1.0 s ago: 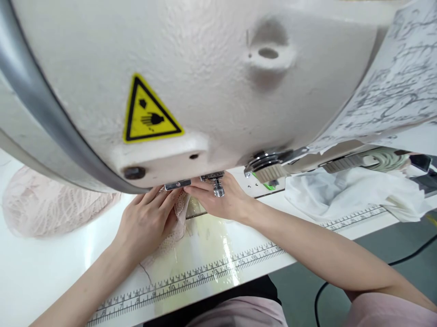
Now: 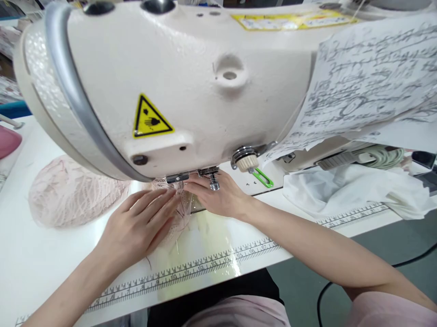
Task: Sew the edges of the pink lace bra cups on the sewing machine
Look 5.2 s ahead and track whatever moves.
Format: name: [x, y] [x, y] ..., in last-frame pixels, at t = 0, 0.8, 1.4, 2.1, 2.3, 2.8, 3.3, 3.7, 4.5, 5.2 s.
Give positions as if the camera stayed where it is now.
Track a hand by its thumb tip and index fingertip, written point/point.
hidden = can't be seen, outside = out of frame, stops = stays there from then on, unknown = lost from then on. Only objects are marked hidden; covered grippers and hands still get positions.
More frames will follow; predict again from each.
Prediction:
pink lace bra cup: [173, 207] [164, 196] [168, 199] [166, 199] [162, 200] [162, 198] [164, 196] [164, 196] [166, 193] [162, 195]
left hand: [169, 223]/[182, 200] [156, 207]/[171, 203] [169, 206]/[182, 188] [170, 206]/[183, 187] [167, 206]/[182, 186] [163, 203]/[179, 184] [164, 202]/[179, 182] [173, 202]/[178, 178] [173, 200]/[180, 183] [165, 201]/[177, 188]

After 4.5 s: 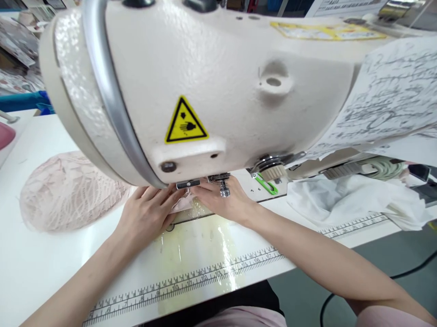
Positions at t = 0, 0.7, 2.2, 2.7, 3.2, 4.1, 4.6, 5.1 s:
pink lace bra cup: [171, 197] [166, 199] [168, 194] [168, 195] [167, 194] [167, 196] [161, 198] [163, 204]
left hand: [177, 205]/[185, 187] [169, 206]/[182, 192] [180, 208]/[181, 187] [182, 207]/[183, 187] [175, 208]/[185, 200] [172, 211]/[175, 213] [177, 218]/[183, 208] [176, 219]/[188, 192]

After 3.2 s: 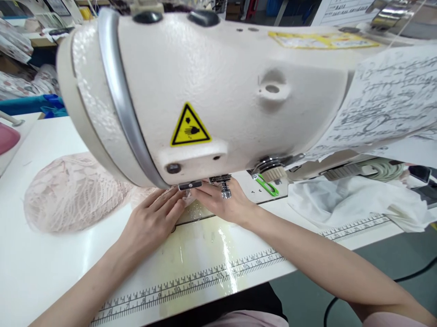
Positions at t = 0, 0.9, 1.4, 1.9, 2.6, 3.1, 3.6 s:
pink lace bra cup: [169, 195] [169, 197] [163, 200] [165, 205] [165, 201] [166, 198] [166, 196]
left hand: [177, 210]/[187, 201] [174, 212]/[177, 214] [179, 219]/[185, 210] [178, 220]/[189, 194] [180, 216]/[191, 192] [181, 215]/[191, 193] [183, 211]/[190, 192]
right hand: [208, 187]/[196, 193] [194, 203]/[190, 211] unknown

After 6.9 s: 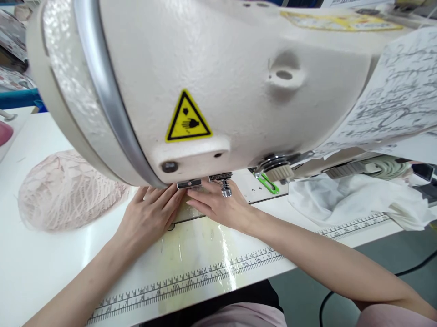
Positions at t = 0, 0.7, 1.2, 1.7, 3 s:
pink lace bra cup: [157, 192] [158, 189] [157, 188] [147, 184] [139, 189]
pink lace bra cup: [70, 191] [70, 191] [70, 191] [70, 191] [38, 277]
left hand: [178, 203]/[185, 187] [179, 202]/[183, 184] [179, 201]/[183, 180] [174, 202]/[180, 184] [55, 210]/[59, 208]

